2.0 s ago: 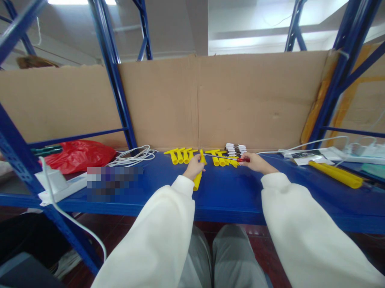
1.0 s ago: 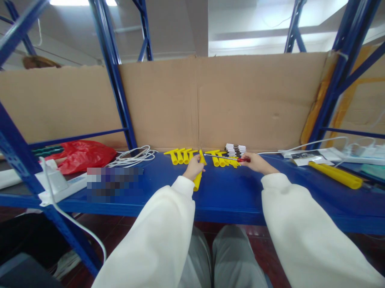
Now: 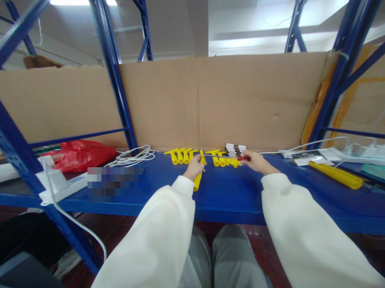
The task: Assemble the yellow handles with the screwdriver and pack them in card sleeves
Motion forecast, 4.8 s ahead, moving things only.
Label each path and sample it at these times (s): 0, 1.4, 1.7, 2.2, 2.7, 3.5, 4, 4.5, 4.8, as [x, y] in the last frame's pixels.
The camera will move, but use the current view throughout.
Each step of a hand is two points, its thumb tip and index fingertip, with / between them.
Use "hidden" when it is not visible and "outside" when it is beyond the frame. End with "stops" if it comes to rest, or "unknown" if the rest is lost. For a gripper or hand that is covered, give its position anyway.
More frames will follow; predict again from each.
right hand: [240, 160]/[240, 159] [236, 158]/[237, 160] [237, 162]/[236, 159] [237, 161]/[237, 159] [236, 162]/[235, 161] [234, 161]/[235, 162] stops

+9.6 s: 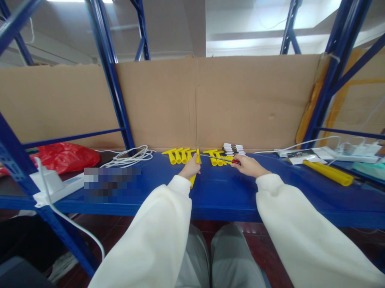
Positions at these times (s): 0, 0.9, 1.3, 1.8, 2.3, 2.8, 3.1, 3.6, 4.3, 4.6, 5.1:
red-handled screwdriver: [227, 161] [228, 163] [228, 163] [231, 163] [234, 162] [236, 168] stops
left hand: [200, 163]/[197, 153] [201, 163]/[201, 154] [201, 163]/[201, 153] [200, 164]/[200, 155] [202, 168]/[203, 159] [202, 170]/[203, 163] [202, 169]/[204, 163] [199, 166]/[202, 160] stops
right hand: [232, 163]/[233, 163] [232, 166]/[232, 167] [233, 165]/[233, 167] [235, 164]/[234, 166] [240, 164]/[238, 165] [243, 168]/[241, 169] [242, 168]/[240, 170] [241, 168]/[240, 170] [241, 163]/[240, 164] [242, 154]/[240, 156] [236, 145]/[242, 144]

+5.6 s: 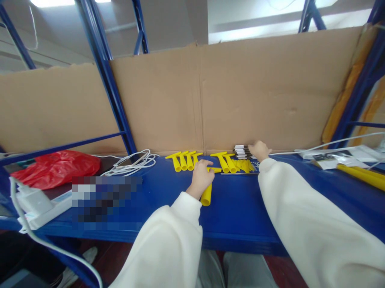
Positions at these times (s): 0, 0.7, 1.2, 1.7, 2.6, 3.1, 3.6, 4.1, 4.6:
yellow T-shaped scraper handle: [208, 186] [207, 183] [207, 183] [204, 176] [203, 173] [197, 165] [196, 160] [193, 160] [200, 161]
black and white card sleeve: [245, 147] [248, 140] [245, 143] [234, 152] [227, 158] [227, 159] [230, 160] [231, 158] [221, 160]
left hand: [208, 169]/[214, 165] [205, 168]/[211, 164] [212, 176]/[206, 177] [209, 169]/[207, 165] [205, 159]/[208, 160] [188, 156]/[189, 153] [186, 156]/[188, 154] [183, 157]/[182, 156] [195, 155]/[193, 155]
right hand: [249, 146]/[252, 146] [250, 145]/[259, 143] [251, 148]/[255, 150] [243, 153]/[246, 152] [238, 157]/[237, 156] [237, 157]/[237, 156] [237, 156]/[237, 155] [239, 153]/[241, 153] [233, 156]/[233, 156]

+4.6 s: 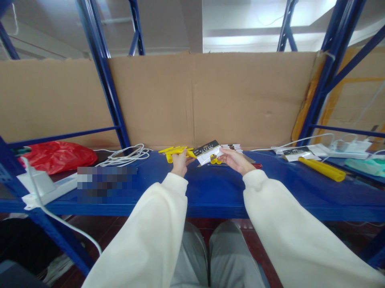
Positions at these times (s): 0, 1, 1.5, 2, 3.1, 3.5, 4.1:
yellow T-shaped scraper handle: [190, 154] [196, 153] [212, 160] [214, 160] [224, 169] stops
left hand: [186, 148]/[184, 148] [192, 146]/[192, 147] [190, 146]/[196, 149] [194, 149]/[196, 150] [194, 147]/[202, 152] [204, 149]/[204, 156] [203, 156]/[201, 152]
right hand: [217, 149]/[217, 149] [215, 152]/[214, 151] [215, 152]/[216, 151] [217, 151]/[216, 151] [217, 149]/[218, 150] [217, 151]/[219, 151] [214, 157]/[216, 150]

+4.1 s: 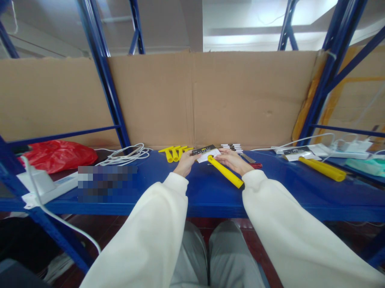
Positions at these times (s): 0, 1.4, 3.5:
yellow T-shaped scraper handle: [222, 169] [223, 173] [322, 165]
black and white card sleeve: [205, 153] [203, 158] [291, 153]
left hand: [203, 155]/[201, 152] [197, 158]/[196, 153] [194, 156]/[192, 152]
right hand: [214, 157]/[216, 150] [209, 168]/[208, 163] [297, 162]/[288, 159]

